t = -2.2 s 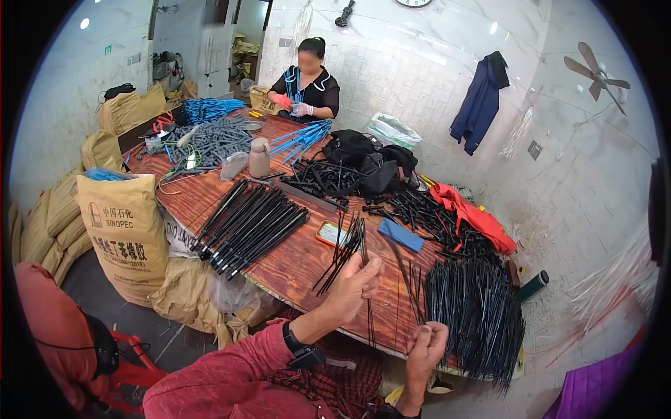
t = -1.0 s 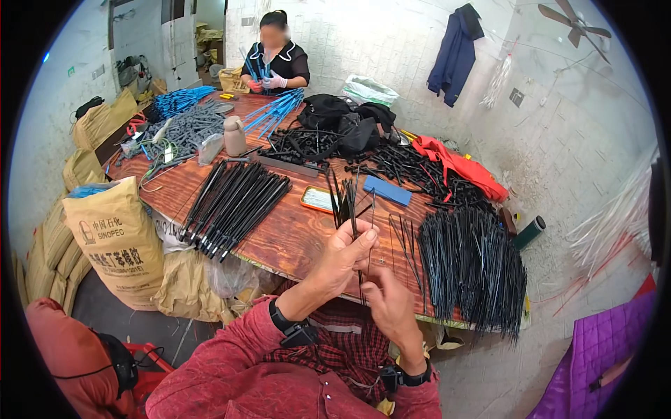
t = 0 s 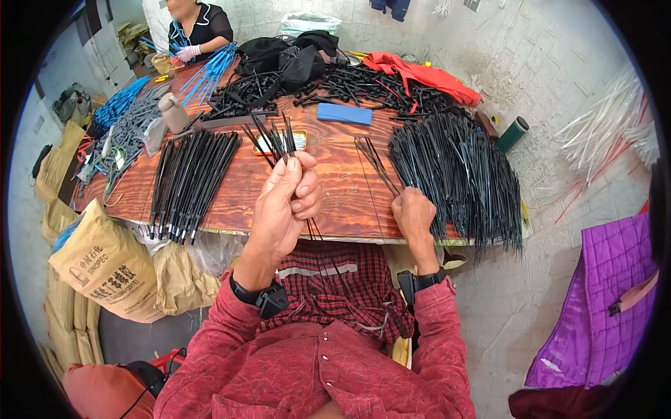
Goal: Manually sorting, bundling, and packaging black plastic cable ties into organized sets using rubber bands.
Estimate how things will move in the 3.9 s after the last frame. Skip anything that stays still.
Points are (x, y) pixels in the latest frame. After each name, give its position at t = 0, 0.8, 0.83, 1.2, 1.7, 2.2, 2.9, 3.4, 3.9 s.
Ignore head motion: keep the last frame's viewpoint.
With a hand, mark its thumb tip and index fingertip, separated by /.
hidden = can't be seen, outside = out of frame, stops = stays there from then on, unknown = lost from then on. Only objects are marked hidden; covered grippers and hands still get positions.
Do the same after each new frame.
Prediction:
bundle of thin black rods: (288, 166) (290, 158) (290, 159) (302, 143) (303, 140) (306, 141) (303, 140) (310, 147) (344, 132)
few thin black hinged rods: (380, 170) (383, 147) (380, 142) (365, 137) (353, 148) (355, 170) hidden hidden hidden
left hand: (290, 160)/(309, 164) (299, 152)/(314, 157) (299, 150)/(314, 155) (319, 126)/(322, 125) (324, 126)/(325, 131) (328, 128)/(328, 136) (325, 125)/(331, 128) (324, 140)/(347, 141) (352, 121)/(373, 134)
right hand: (397, 198)/(405, 200) (405, 181)/(406, 183) (404, 180)/(405, 182) (401, 186)/(404, 189) (396, 190)/(398, 192) (413, 188)/(410, 187) (366, 202)/(365, 202) (364, 211)/(359, 205) (356, 191)/(344, 177)

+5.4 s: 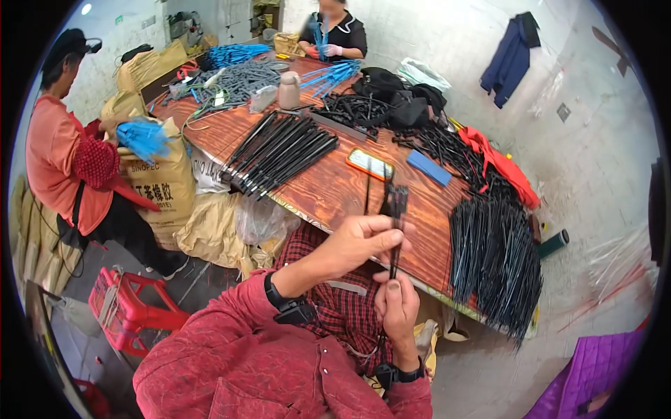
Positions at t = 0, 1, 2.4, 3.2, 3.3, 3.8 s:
bundle of thin black rods: (396, 225) (399, 200) (394, 195) stops
thin black hinged rod: hidden (427, 197) hidden (428, 217) stops
left hand: (398, 237)/(412, 232) (404, 212)/(409, 203) (410, 210)/(411, 212) (398, 207)/(400, 202) (398, 207)/(400, 201) (400, 202)/(401, 203)
right hand: (395, 279)/(380, 278) (437, 249)/(431, 247) (416, 241)/(417, 247) (408, 237)/(406, 245) stops

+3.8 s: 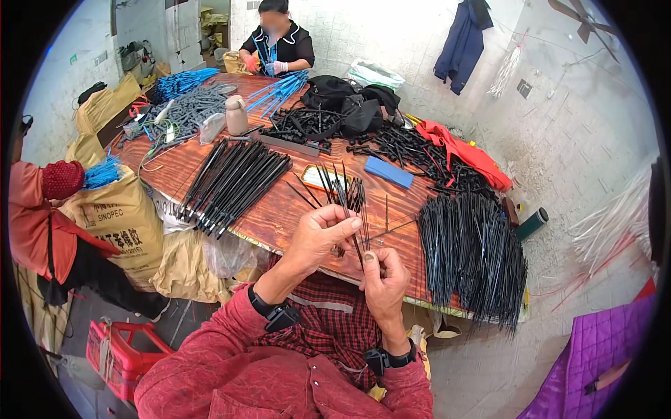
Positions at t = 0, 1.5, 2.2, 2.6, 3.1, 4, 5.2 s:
bundle of thin black rods: (349, 215) (344, 224) (322, 224) (336, 210) (345, 209) (369, 240) (433, 266)
thin black hinged rod: (389, 229) (389, 229) (387, 232) (379, 212) hidden hidden hidden
left hand: (355, 220)/(357, 220) (345, 222)/(350, 216) (325, 220)/(328, 215) (341, 215)/(345, 211) (349, 209)/(354, 204) (364, 249)/(381, 247) (278, 315)/(277, 308)
right hand: (369, 253)/(368, 261) (364, 252)/(359, 258) (423, 252)/(427, 259) (419, 240)/(415, 244) (370, 252)/(370, 257) (374, 248)/(363, 251) (442, 274)/(422, 269)

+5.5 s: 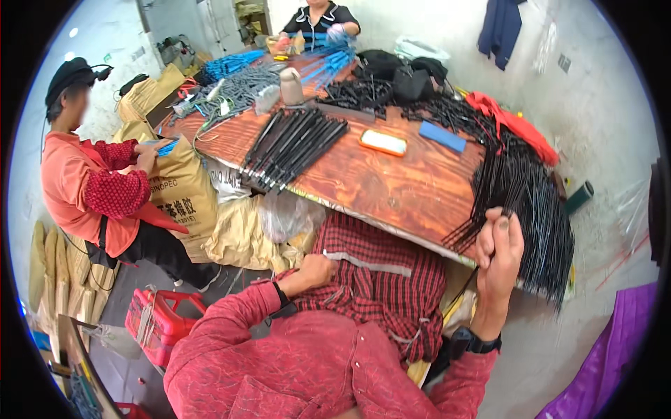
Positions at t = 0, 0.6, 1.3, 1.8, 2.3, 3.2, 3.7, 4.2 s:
bundle of thin black rods: (501, 207) (498, 206) (495, 204) (473, 189) (420, 188) (399, 173) (394, 170) (391, 175)
left hand: (332, 269)/(327, 269) (393, 291)/(397, 279) (401, 368)/(403, 369) (406, 368)/(409, 369) (404, 225)/(393, 174) (395, 179)/(404, 174) (391, 164)/(401, 162) (401, 162)/(409, 155)

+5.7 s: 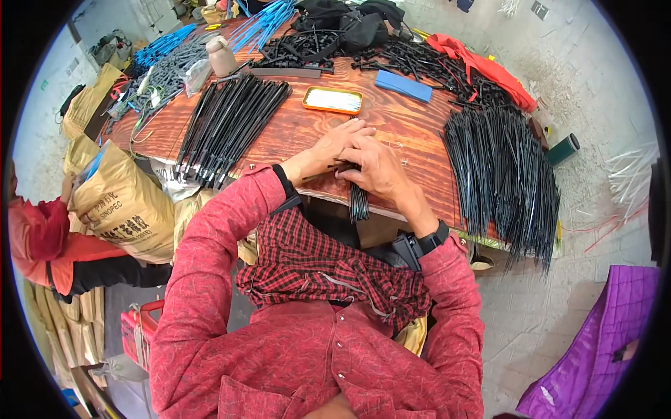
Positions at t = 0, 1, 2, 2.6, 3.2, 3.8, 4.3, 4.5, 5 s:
bundle of thin black rods: (356, 178) (355, 167) (371, 168) (367, 161) stops
left hand: (360, 165)/(374, 144) (358, 168)/(373, 142) (364, 165)/(384, 138) (362, 148)/(379, 119) (364, 152)/(368, 138) (363, 153)/(368, 146) (362, 147)/(365, 141) (363, 144)/(365, 139) (369, 146)/(375, 138)
right hand: (341, 176)/(343, 153) (342, 158)/(341, 140) (359, 160)/(361, 150) (363, 149)/(366, 143) (360, 154)/(369, 143) (364, 159)/(370, 148) (361, 158)/(366, 150) stops

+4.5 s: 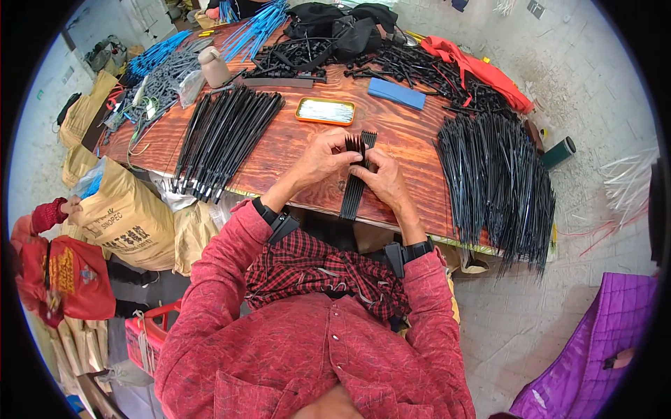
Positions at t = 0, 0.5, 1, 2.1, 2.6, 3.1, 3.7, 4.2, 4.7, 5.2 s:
bundle of thin black rods: (358, 173) (358, 174) (352, 172) (357, 176) (356, 177) (358, 176) (344, 173) (343, 174) (344, 175) (350, 183)
orange tin of silvery pieces: (325, 111) (325, 111) (325, 111) (325, 111) (325, 111) (325, 111) (325, 111) (327, 114) (393, 135) (390, 135)
left hand: (357, 156)/(359, 151) (364, 158)/(369, 150) (361, 158)/(368, 147) (364, 156)/(370, 149) (365, 163)/(374, 151) (370, 166)/(376, 158) (359, 157)/(364, 151) (359, 160)/(363, 154) (358, 159)/(362, 153) (364, 163)/(370, 158)
right hand: (355, 170)/(360, 161) (359, 171)/(362, 163) (359, 170)/(361, 164) (355, 173)/(357, 169) (353, 173)/(357, 165) (359, 170)/(360, 164) (375, 159)/(371, 151) (354, 130)/(360, 126) (416, 153)/(422, 151) (406, 137)/(409, 137)

